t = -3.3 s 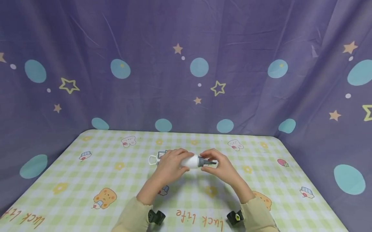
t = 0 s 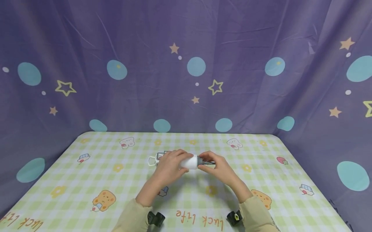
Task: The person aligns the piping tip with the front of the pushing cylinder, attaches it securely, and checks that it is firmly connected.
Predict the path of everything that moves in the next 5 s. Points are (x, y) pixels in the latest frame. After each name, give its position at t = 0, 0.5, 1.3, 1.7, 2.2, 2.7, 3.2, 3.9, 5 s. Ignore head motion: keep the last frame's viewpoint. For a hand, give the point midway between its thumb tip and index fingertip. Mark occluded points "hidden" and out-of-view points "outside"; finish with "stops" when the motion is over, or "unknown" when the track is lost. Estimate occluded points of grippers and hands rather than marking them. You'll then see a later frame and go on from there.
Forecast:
white icing syringe cylinder: (177, 162) (177, 162) (177, 162) (176, 162) (177, 162) (177, 162) (177, 163) (179, 165) (179, 175)
gray piping tip: (203, 162) (203, 162) (203, 162) (203, 163) (203, 162) (203, 163) (203, 163) (204, 164) (204, 174)
left hand: (187, 163) (187, 163) (187, 164) (187, 163) (187, 164) (187, 164) (188, 164) (188, 166) (189, 176)
right hand: (194, 161) (194, 161) (194, 162) (193, 163) (193, 162) (194, 163) (194, 163) (195, 164) (194, 175)

